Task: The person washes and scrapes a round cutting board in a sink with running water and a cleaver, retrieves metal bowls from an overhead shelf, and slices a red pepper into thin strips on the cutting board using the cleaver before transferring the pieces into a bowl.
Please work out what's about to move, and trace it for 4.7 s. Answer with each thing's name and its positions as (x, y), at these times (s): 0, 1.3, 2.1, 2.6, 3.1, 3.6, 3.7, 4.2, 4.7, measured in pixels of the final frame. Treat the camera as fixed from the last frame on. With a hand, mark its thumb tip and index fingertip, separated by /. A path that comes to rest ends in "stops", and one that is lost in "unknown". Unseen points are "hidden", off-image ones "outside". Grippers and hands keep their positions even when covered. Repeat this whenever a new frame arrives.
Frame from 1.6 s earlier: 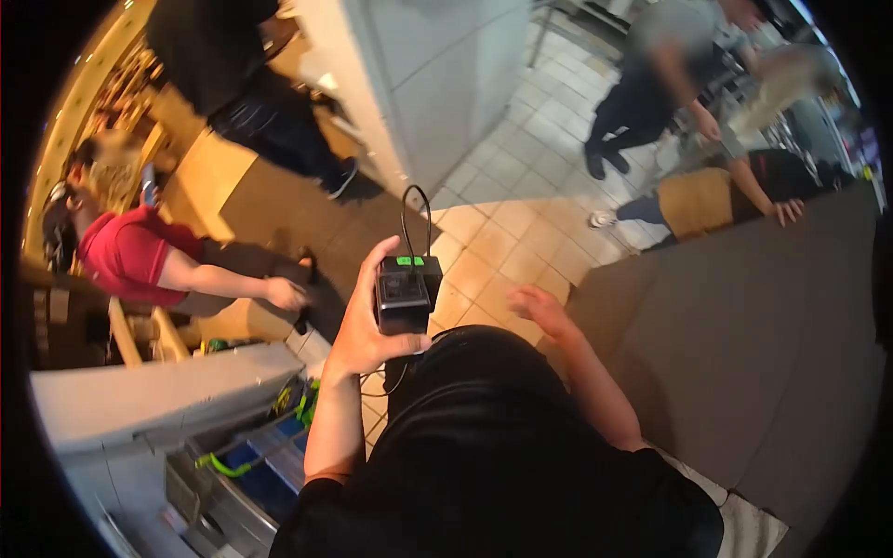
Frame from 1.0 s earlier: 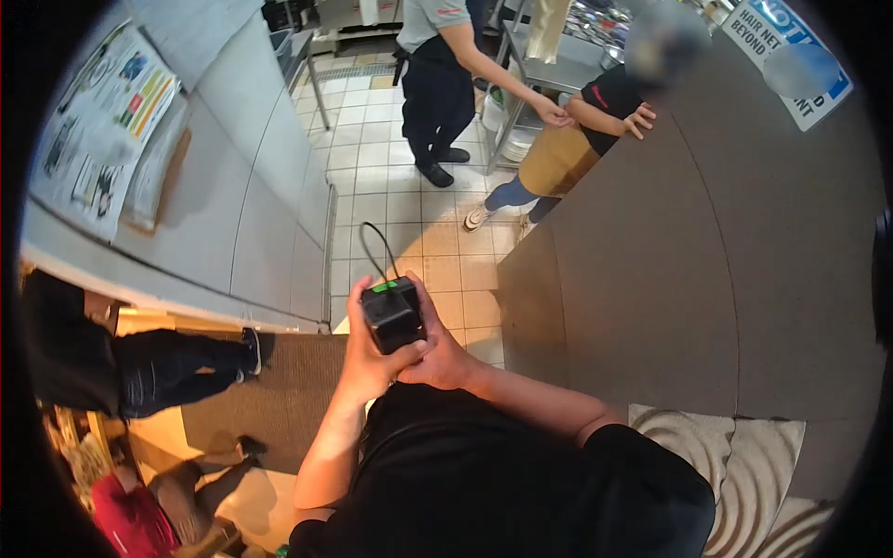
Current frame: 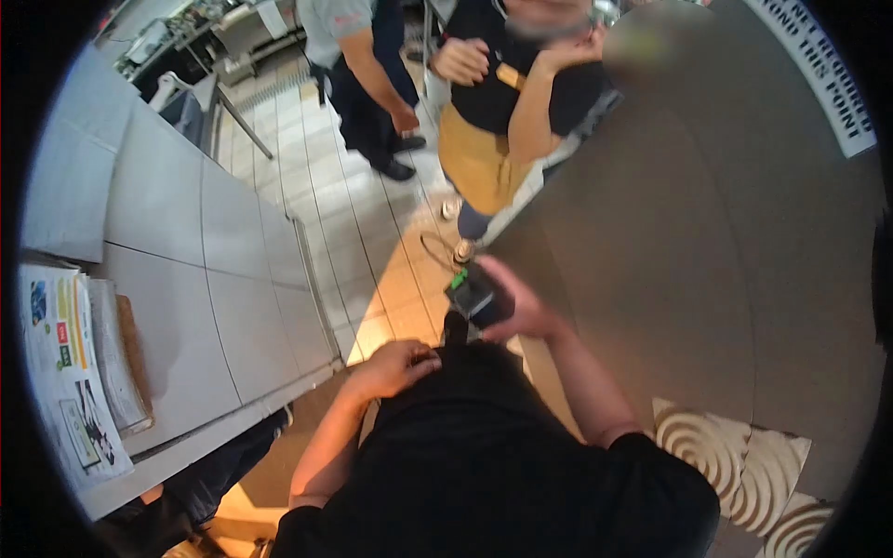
black battery pack with green tab: (479, 296) (589, 402) (537, 299) (463, 209) hidden hidden hidden hidden hidden
left hand: (438, 367)/(436, 360) (533, 430)/(531, 425) (501, 294)/(498, 294) (464, 193)/(457, 200) (459, 105)/(454, 108) (530, 83)/(529, 85) (543, 83)/(542, 84) (602, 74)/(599, 77) (657, 99)/(653, 99)
right hand: (487, 339)/(481, 260) (612, 423)/(573, 379) (557, 307)/(516, 290) (482, 220)/(466, 207) (454, 119)/(465, 138) (508, 103)/(510, 106) (522, 101)/(521, 103) (601, 78)/(601, 78) (665, 110)/(668, 113)

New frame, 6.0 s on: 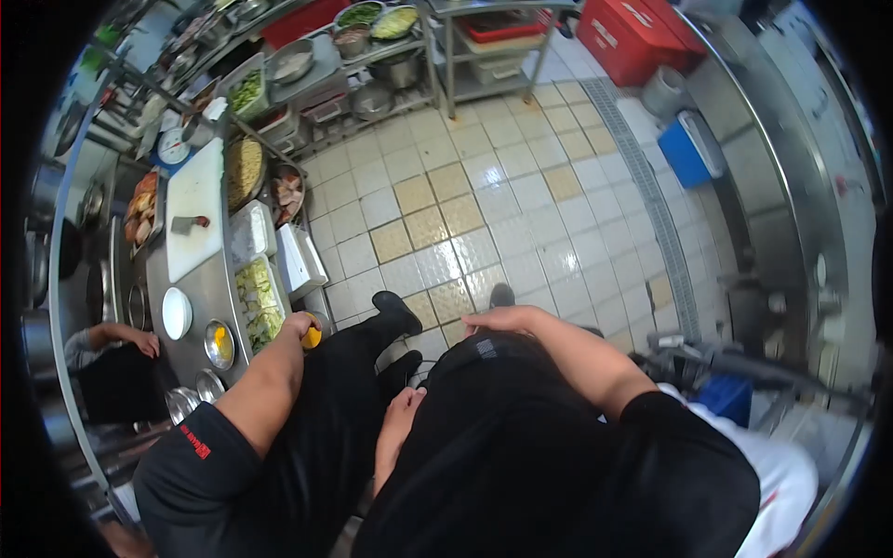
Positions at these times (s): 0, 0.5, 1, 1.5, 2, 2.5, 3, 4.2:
left hand: (423, 390)/(423, 401) (510, 184)/(502, 206) (619, 80)/(609, 88) (643, 24)/(636, 29) (625, 1)/(622, 2) outside outside outside
right hand: (463, 321)/(472, 340) (566, 207)/(550, 201) (627, 114)/(621, 111) (632, 33)/(630, 36) (634, 0)/(638, 5) outside outside outside

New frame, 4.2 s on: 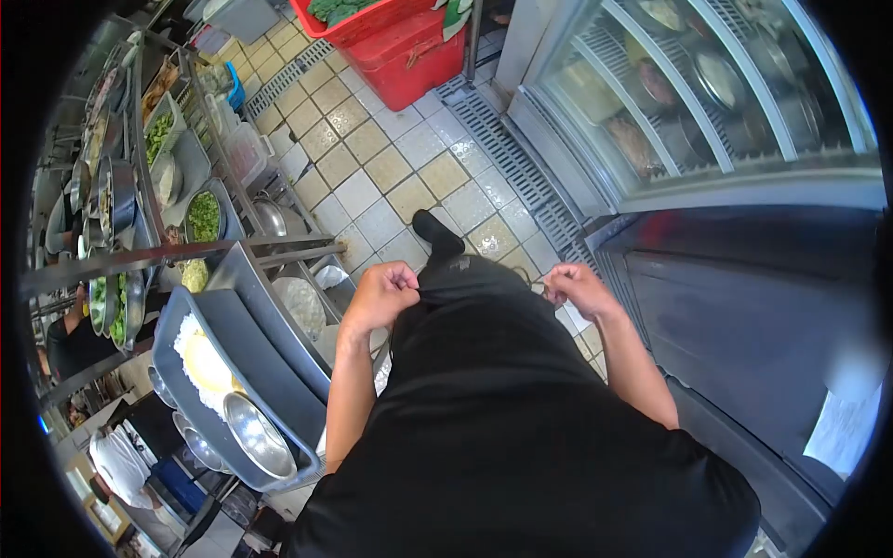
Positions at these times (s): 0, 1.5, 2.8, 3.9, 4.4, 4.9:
left hand: (417, 297)/(415, 291) (203, 78)/(202, 75) outside outside outside outside
right hand: (545, 277)/(548, 290) (255, 27)/(261, 28) outside outside outside outside

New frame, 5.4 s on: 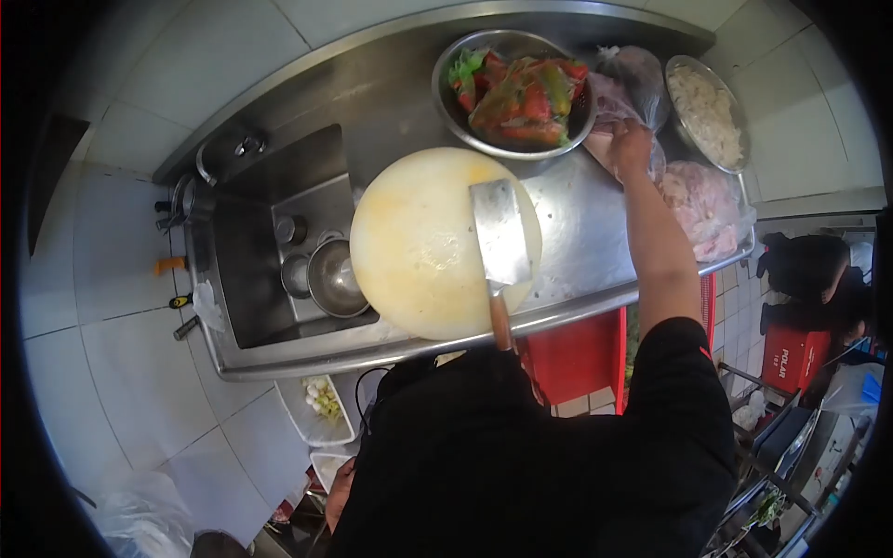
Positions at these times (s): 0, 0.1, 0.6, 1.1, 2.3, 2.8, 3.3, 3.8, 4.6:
bagged slab of red raw meat: (617, 126) (616, 136) (610, 152) stops
cleaver with wooden handle: (500, 247) (500, 247) (508, 243) (533, 254) (533, 265) (577, 284) (422, 258) (395, 282) (554, 281)
left hand: (358, 467)/(371, 458) (355, 464)/(367, 461) (353, 431)/(352, 421) (311, 400)/(308, 387) (360, 349)/(347, 325) (407, 338)/(372, 283) (381, 353)/(372, 303) (351, 366)/(346, 328) (292, 404)/(284, 385)
right hand: (620, 125)/(627, 123) (622, 145)/(637, 143) (506, 302)/(524, 277) (564, 290)/(552, 261) (562, 306)/(556, 279) (606, 321)/(597, 293) (451, 295)/(437, 271) (419, 318)/(406, 294) (580, 324)/(575, 295)

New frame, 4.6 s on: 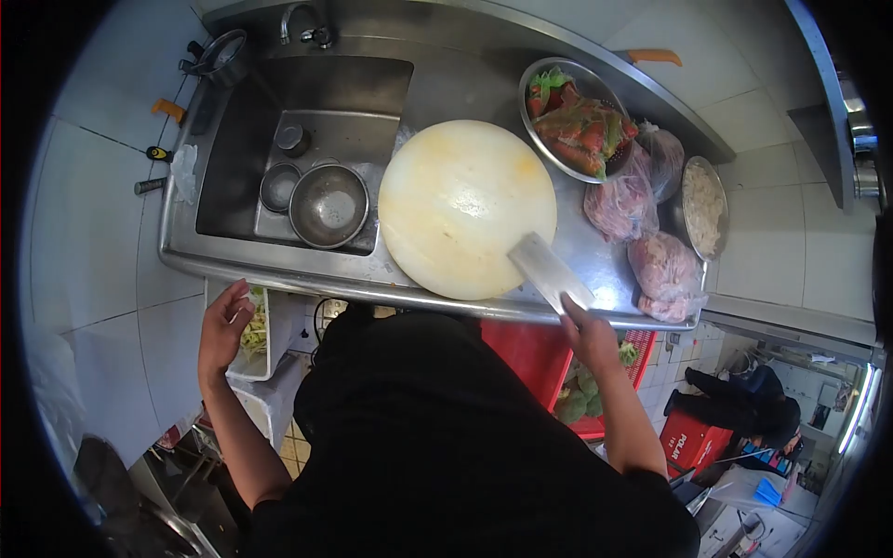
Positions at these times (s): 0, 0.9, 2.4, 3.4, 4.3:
cleaver with wooden handle: (554, 278) (485, 191) (448, 98) (448, 98) (385, 74)
round white cutting board: (467, 209) (467, 209) (438, 101) (428, 99) (424, 95)
curved chrome faucet: (297, 17) (297, 17) (285, 32) (337, 3) outside
left hand: (250, 306)/(245, 283) (222, 187)/(226, 159) (310, 28)/(309, 37) (328, 6)/(318, 12) (314, 106)/(326, 113)
right hand: (566, 320)/(569, 295) (507, 231)/(523, 208) (457, 145)/(485, 169) (467, 153)/(497, 172) (380, 85)/(394, 74)

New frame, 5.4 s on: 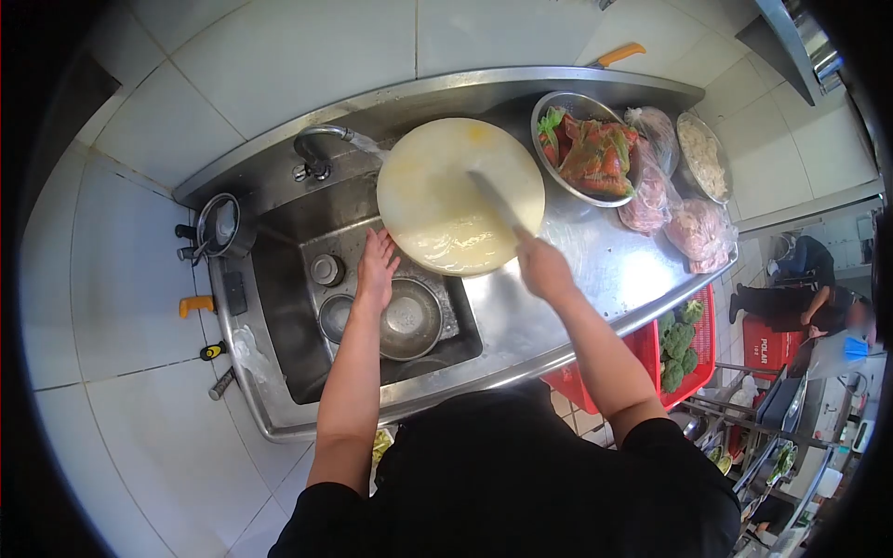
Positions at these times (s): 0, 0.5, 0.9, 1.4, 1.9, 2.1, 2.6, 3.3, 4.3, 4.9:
cleaver with wooden handle: (500, 206) (527, 195) (460, 239) (523, 175) (404, 198) (409, 188) (379, 160) (591, 279) (648, 406) (603, 471)
round white cutting board: (460, 195) (460, 195) (460, 195) (460, 195) (460, 195) (460, 195) (460, 195) (470, 200) (538, 263) (538, 263)
curved chrome faucet: (318, 135) (318, 135) (318, 135) (318, 135) (318, 135) (318, 135) (318, 135) (318, 135) (331, 130) (319, 98)
right hand: (522, 251)/(520, 228) (539, 251)/(543, 228) (475, 299)/(477, 276) (527, 222)/(530, 204) (414, 224)/(411, 213) (418, 199)/(413, 194) (402, 176)/(389, 164) (609, 329)/(614, 307) (639, 440)/(650, 431) (592, 492)/(600, 488)

